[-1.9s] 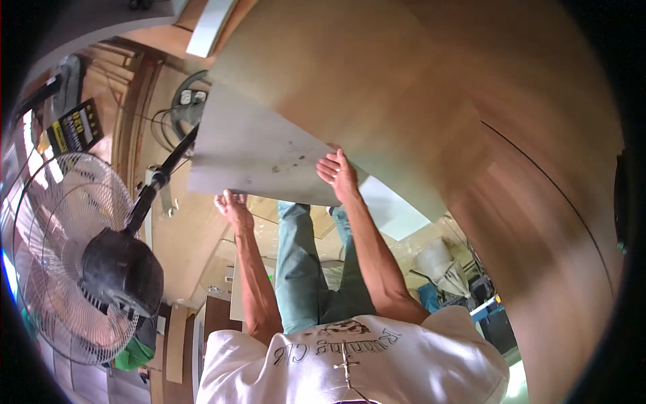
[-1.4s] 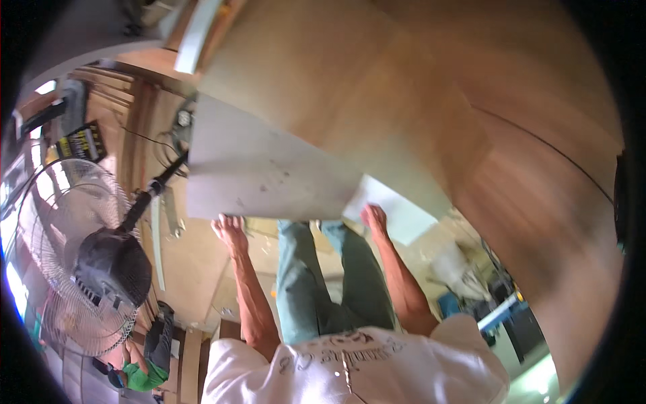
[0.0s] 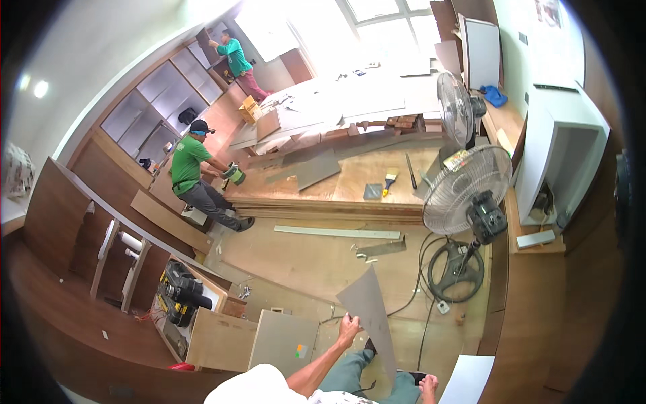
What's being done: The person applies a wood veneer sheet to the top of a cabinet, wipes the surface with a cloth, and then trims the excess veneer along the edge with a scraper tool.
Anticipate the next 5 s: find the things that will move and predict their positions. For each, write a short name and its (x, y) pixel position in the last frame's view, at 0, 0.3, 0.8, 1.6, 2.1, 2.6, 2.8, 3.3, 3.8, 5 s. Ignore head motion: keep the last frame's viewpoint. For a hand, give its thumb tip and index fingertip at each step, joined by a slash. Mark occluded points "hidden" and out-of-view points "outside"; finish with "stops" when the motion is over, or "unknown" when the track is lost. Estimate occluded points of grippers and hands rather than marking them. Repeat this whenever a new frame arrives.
gray laminate offcut: (371, 313) (371, 323) (339, 272) (363, 227) (330, 210) (293, 239) (277, 259) (248, 303) stops
left hand: (358, 319)/(358, 315) (342, 311)/(343, 310) (325, 288)/(325, 282) (291, 253)/(295, 255) (275, 270)/(276, 273) (307, 342)/(306, 343) (305, 337)/(310, 338) (283, 315)/(289, 320) (281, 307)/(287, 310) (303, 283)/(307, 281)
right hand: (427, 375)/(428, 375) (418, 353)/(420, 351) (349, 319)/(359, 300) (366, 226)/(368, 230) (320, 200)/(329, 198) (285, 223)/(287, 223) (267, 240)/(268, 241) (244, 274)/(247, 272) (317, 240)/(318, 239) (330, 272)/(330, 269)

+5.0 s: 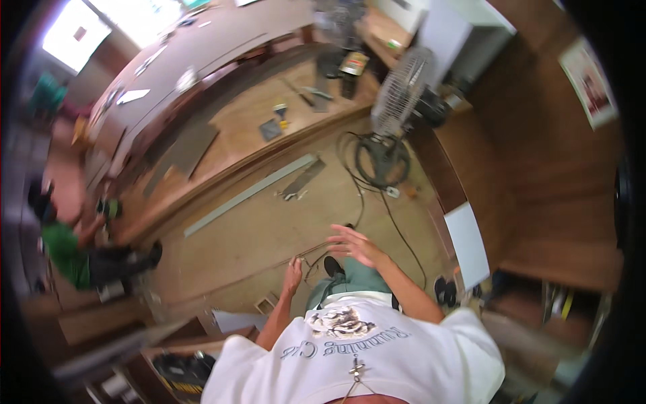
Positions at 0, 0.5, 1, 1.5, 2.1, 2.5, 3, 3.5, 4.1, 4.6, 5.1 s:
round white cloth: (187, 79) (187, 79) (187, 79) (187, 79) (187, 80) (190, 73) (185, 147) (234, 209) (403, 245) (490, 252) (482, 189)
left hand: (300, 262)/(296, 257) (286, 264)/(282, 263) (262, 302)/(265, 302) (208, 262)/(210, 262) (197, 277)/(201, 281) (193, 255)/(198, 259) (172, 206)/(176, 206) (233, 210)/(240, 206) (395, 239)/(395, 233) (438, 211)/(436, 205) (463, 166)/(463, 161)
right hand: (347, 232)/(335, 229) (382, 193)/(380, 188) (313, 195)/(312, 192) (258, 136)/(258, 134) (196, 84)/(204, 77) (193, 73)/(199, 72) (189, 143)/(192, 141) (241, 202)/(245, 199) (414, 237)/(402, 232) (493, 244)/(489, 246) (475, 188)/(482, 183)

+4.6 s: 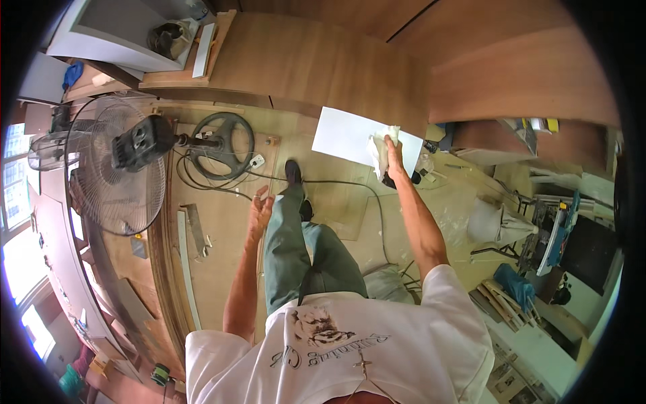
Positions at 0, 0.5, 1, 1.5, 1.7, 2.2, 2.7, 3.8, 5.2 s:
large white laminate sheet: (358, 139) (358, 139) (358, 139) (358, 139) (358, 139) (358, 139) (358, 139) (358, 139) (369, 148)
round white cloth: (383, 151) (308, 75) (291, 44) (240, 25) (236, 23) (277, 31) (221, 55) (319, 43) (360, 64)
left hand: (269, 198)/(264, 189) (264, 91)/(259, 85) (243, 71)/(235, 66) unknown
right hand: (380, 134)/(379, 135) (305, 88)/(309, 73) (289, 60)/(289, 47) (242, 40)/(239, 30) (234, 39)/(232, 29) (277, 39)/(277, 29) (217, 70)/(213, 59) (315, 50)/(318, 40) (423, 152)/(422, 159)

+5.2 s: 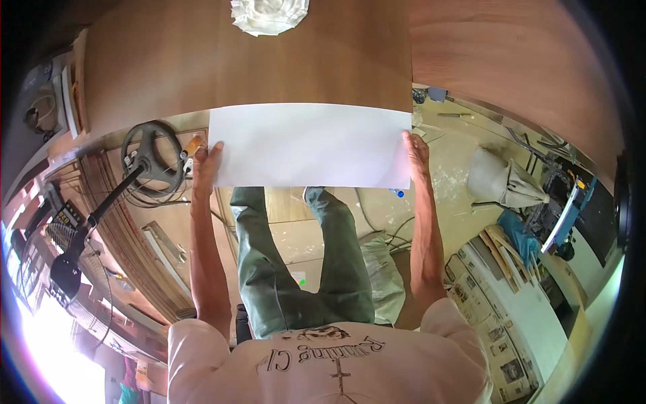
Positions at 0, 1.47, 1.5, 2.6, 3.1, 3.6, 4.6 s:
large white laminate sheet: (310, 145) (301, 134) (301, 134) (325, 141) (316, 141) (310, 138) (315, 145)
brown wood veneer sheet: (257, 50) (256, 58) (256, 59) (248, 40) (245, 38) (246, 47) (253, 47)
left hand: (223, 144)/(221, 137) (249, 98)/(250, 98) (250, 97)/(250, 98) (229, 91)/(240, 87) (229, 86)/(245, 86) (232, 90)/(242, 87) (230, 94)/(243, 93)
right hand: (405, 134)/(404, 143) (382, 102)/(380, 103) (384, 102)/(382, 103) (320, 170)/(317, 168) (323, 169)/(320, 168) (319, 164)/(319, 161) (322, 173)/(323, 176)

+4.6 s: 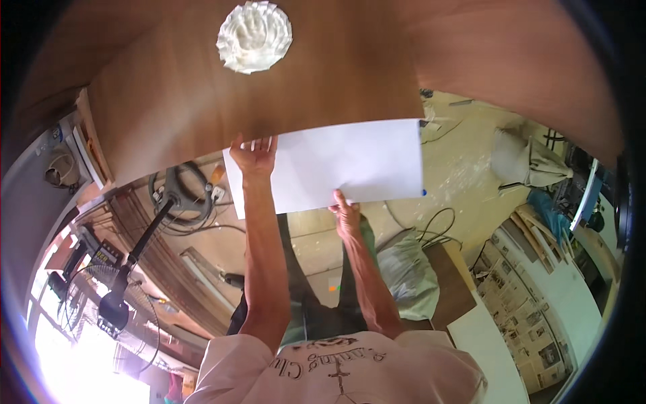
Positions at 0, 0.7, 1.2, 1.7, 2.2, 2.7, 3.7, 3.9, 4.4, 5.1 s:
large white laminate sheet: (328, 165) (331, 150) (334, 158) (350, 161) (349, 159) (347, 166) (320, 164) (319, 165) (332, 166) (328, 147)
brown wood veneer sheet: (254, 73) (273, 73) (276, 76) (280, 70) (272, 59) (273, 64) (250, 79) (248, 79) (268, 72) (258, 65)
left hand: (238, 135)/(251, 130) (238, 138)/(246, 134) (266, 137)/(271, 132) (273, 122)/(276, 118) (274, 121)/(278, 117) (277, 120)/(279, 113) (286, 121)/(287, 115) (282, 120)/(283, 114) (280, 121)/(282, 116) (265, 123)/(264, 118)
right hand: (337, 192)/(338, 194) (400, 186)/(403, 181) (392, 125)/(389, 129) (408, 125)/(401, 127) (404, 126)/(401, 132) (420, 119)/(413, 123) (303, 193)/(308, 183) (303, 195)/(308, 185) (297, 199)/(297, 193) (321, 171)/(311, 172)

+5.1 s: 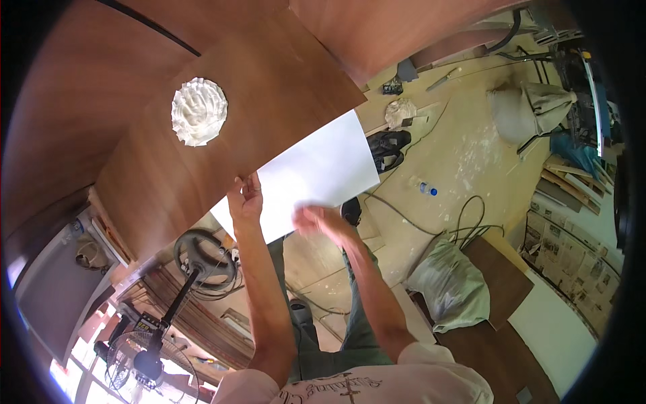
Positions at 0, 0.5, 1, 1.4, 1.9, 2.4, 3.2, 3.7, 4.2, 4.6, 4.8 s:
large white laminate sheet: (301, 175) (301, 175) (301, 175) (312, 188) (315, 184) (352, 206) (447, 164) (406, 138) stops
brown wood veneer sheet: (217, 126) (227, 126) (233, 131) (237, 126) (237, 124) (234, 125) (237, 131) (219, 143) (246, 144) (248, 157) (232, 147)
small white laminate piece: hidden hidden hidden hidden hidden (243, 197) (243, 197) (243, 197) (255, 194) stops
left hand: (239, 176)/(238, 171) (247, 179)/(247, 168) (255, 162)/(268, 151) (252, 159)/(262, 145) (245, 152)/(256, 136) (246, 157)/(256, 139) (242, 156)/(255, 136) (234, 155)/(244, 137) (275, 171)/(284, 160) (287, 241)/(285, 229) (247, 168)/(256, 153)
right hand: (302, 206)/(296, 210) (317, 120)/(314, 113) (335, 121)/(337, 111) (370, 116)/(373, 112) (365, 124)/(370, 134) (399, 198)/(402, 208) (499, 182)/(494, 178) (367, 155)/(364, 146) (291, 137)/(282, 124) (273, 137)/(263, 125) (273, 133)/(263, 120)

